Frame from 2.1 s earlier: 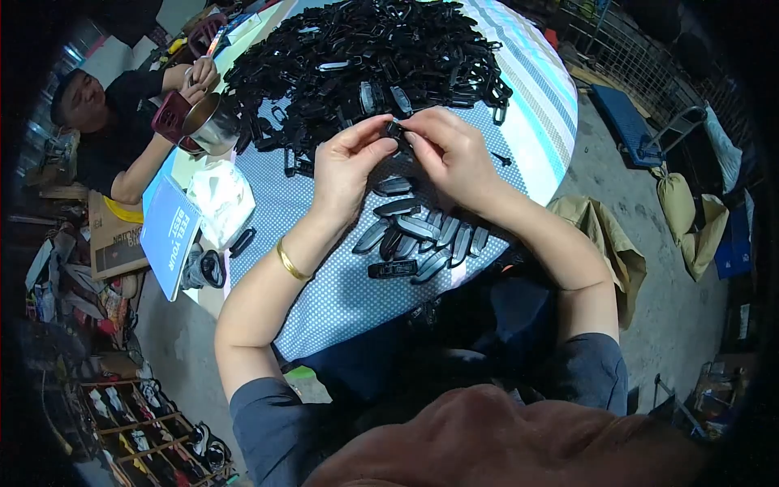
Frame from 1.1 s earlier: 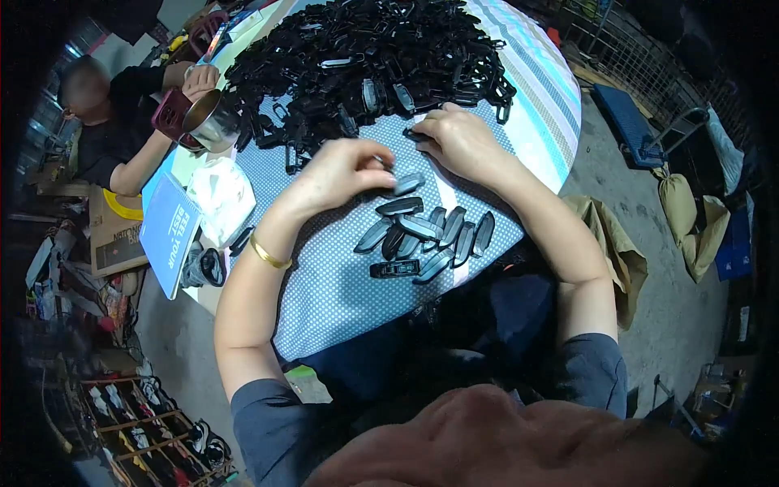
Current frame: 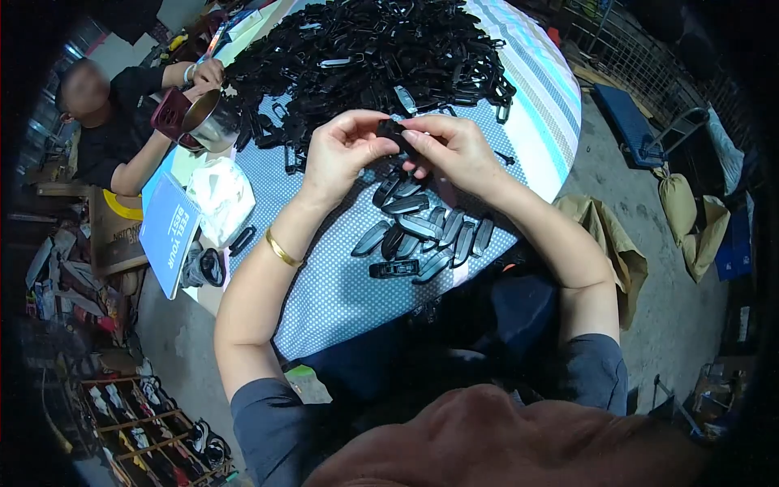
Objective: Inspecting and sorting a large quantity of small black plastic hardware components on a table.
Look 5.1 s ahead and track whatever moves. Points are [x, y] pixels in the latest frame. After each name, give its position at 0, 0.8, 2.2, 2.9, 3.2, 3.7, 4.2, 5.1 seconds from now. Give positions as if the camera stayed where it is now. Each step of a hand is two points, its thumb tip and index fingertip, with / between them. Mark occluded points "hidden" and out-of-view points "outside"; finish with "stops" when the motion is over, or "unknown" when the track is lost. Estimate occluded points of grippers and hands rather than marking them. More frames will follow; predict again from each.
black plastic clip: [393, 134] [395, 141] [371, 210] stops
black plastic clip: hidden hidden [400, 127] [396, 137] [395, 165] [415, 194] hidden hidden
left hand: [387, 142]/[384, 121] [380, 134]/[391, 119] [390, 137]/[391, 112] [383, 135]/[393, 119] [394, 153]/[401, 131] [386, 146]/[385, 127] [400, 146]/[394, 114] [381, 131]/[392, 114]
right hand: [406, 137]/[393, 131] [394, 162]/[396, 143] [416, 130]/[412, 117] [395, 163]/[399, 142] [451, 131]/[440, 117] [491, 116]/[485, 98] [404, 142]/[402, 118] [397, 161]/[398, 133]

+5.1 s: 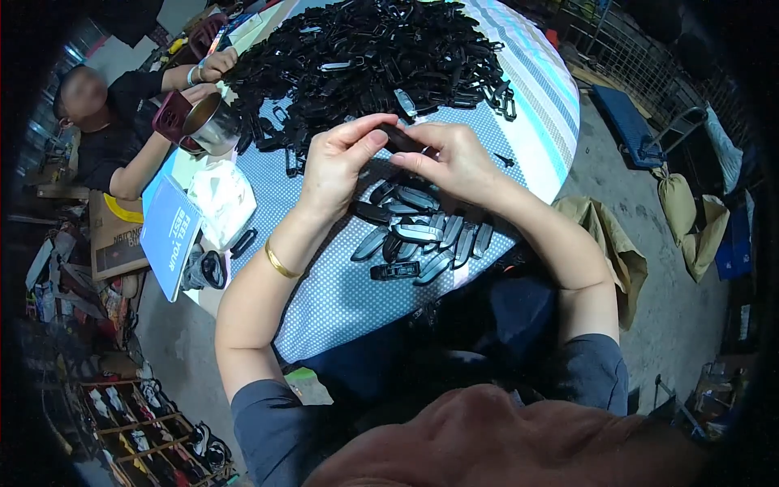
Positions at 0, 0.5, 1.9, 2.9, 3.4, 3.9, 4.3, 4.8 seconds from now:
black plastic clip: [397, 139] [429, 203] [435, 202] [435, 202] [435, 202] [435, 202] hidden hidden
black plastic clip: hidden hidden [385, 142] [395, 131] [393, 131] [389, 158] [426, 256] [426, 256]
left hand: [380, 135]/[391, 118] [419, 209]/[430, 171] [395, 151]/[395, 129] [381, 140]/[386, 118] [379, 132]/[383, 111] [384, 155]/[392, 133] [393, 164]/[394, 143] [364, 153]/[366, 135]
right hand: [396, 164]/[397, 137] [487, 101]/[508, 97] [412, 142]/[399, 131] [413, 133]/[396, 124] [399, 142]/[399, 125] [412, 154]/[408, 133] [489, 109]/[472, 92] [471, 102]/[464, 87]

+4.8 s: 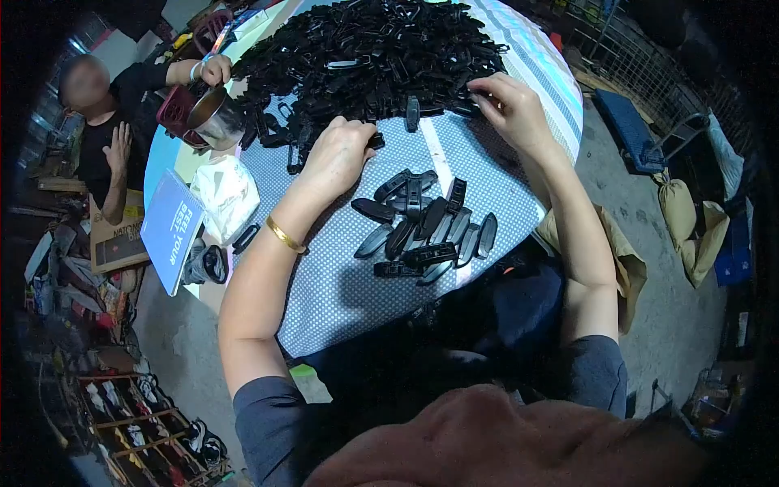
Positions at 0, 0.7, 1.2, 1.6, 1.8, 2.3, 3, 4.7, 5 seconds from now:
black plastic clip: [375, 141] [403, 129] [397, 129] [398, 145] [404, 183] hidden hidden hidden hidden
black plastic clip: hidden hidden hidden hidden hidden [337, 148] [394, 138] [390, 206] hidden
black plastic loop: hidden [482, 109] [482, 109] [482, 109] [450, 130] [445, 132] hidden hidden hidden
left hand: [368, 152]/[369, 133] [390, 137]/[392, 119] [385, 130]/[392, 114] [386, 140]/[397, 123] [410, 191]/[418, 152] [326, 149]/[339, 133] [383, 130]/[391, 126] [394, 179]/[399, 157] [378, 155]/[381, 134]
right hand: [475, 103]/[468, 89] [423, 126]/[413, 123] [403, 143]/[406, 127] [398, 173]/[402, 155] [454, 138]/[458, 118] [441, 148]/[428, 124] [409, 138]/[398, 124] [502, 114]/[482, 98] [497, 120]/[493, 106]

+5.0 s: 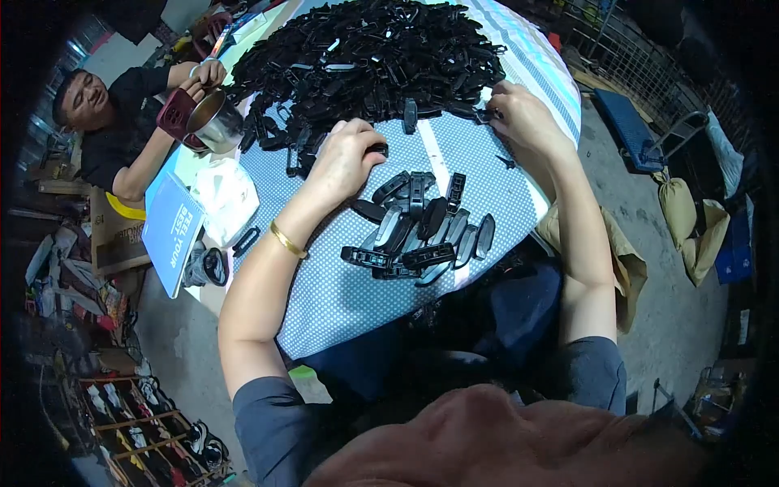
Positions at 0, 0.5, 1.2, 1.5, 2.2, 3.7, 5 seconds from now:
black plastic clip: [377, 150] [406, 134] [395, 132] [396, 139] [390, 194] hidden hidden
left hand: [378, 156]/[381, 135] [396, 145]/[395, 125] [387, 136]/[389, 112] [382, 134]/[394, 118] [368, 191]/[368, 165] [357, 165]/[352, 146] [349, 150]/[342, 127]
right hand: [497, 121]/[493, 106] [418, 126]/[418, 102] [399, 150]/[408, 127] [391, 164]/[398, 150] [406, 129]/[400, 99] [407, 69]/[393, 51] [352, 144]/[346, 122]

